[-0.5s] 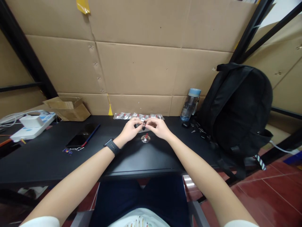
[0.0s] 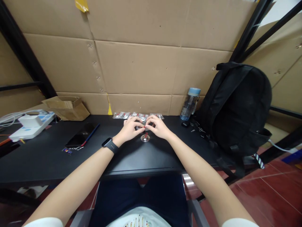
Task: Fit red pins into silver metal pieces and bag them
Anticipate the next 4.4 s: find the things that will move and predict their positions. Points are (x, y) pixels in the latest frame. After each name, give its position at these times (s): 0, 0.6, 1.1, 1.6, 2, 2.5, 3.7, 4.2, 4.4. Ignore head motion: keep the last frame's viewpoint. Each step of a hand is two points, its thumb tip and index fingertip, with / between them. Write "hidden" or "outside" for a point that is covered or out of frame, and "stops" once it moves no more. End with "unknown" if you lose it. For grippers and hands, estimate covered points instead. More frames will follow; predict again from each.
round silver and red pin badge: (145, 138) (146, 137) (148, 121) (145, 124) (155, 121) (157, 123) (154, 129) (149, 131) (149, 132)
left hand: (144, 128)/(144, 129) (139, 127)/(139, 128) (140, 122)/(138, 123) (142, 123)/(141, 124) (142, 134)/(143, 132) (144, 135)/(144, 134) (148, 143)/(152, 139) stops
right hand: (146, 126)/(147, 127) (149, 136)/(148, 139) (149, 121)/(149, 123) (145, 125)/(143, 119) (152, 126)/(150, 119) (155, 128)/(154, 123) (152, 139)/(151, 131) (150, 132)/(150, 125) (149, 129)/(149, 124)

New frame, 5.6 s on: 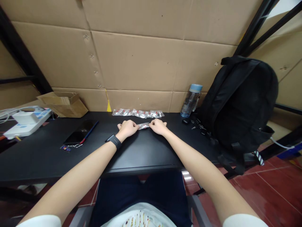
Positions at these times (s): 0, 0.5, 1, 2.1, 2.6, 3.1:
small clear plastic bag: (143, 126) (145, 126) (138, 123) (108, 113) stops
round silver and red pin badge: (144, 126) (145, 126) (139, 123) hidden (109, 113) (109, 113)
left hand: (139, 126)/(137, 130) (141, 125)/(144, 126) (134, 123)/(135, 119) (111, 114)/(110, 113) (137, 128)/(139, 123) (138, 132)/(139, 125)
right hand: (150, 125)/(151, 127) (149, 128)/(143, 125) (150, 124)/(148, 118) (153, 128)/(151, 124) (153, 131)/(155, 122) (152, 131)/(154, 123)

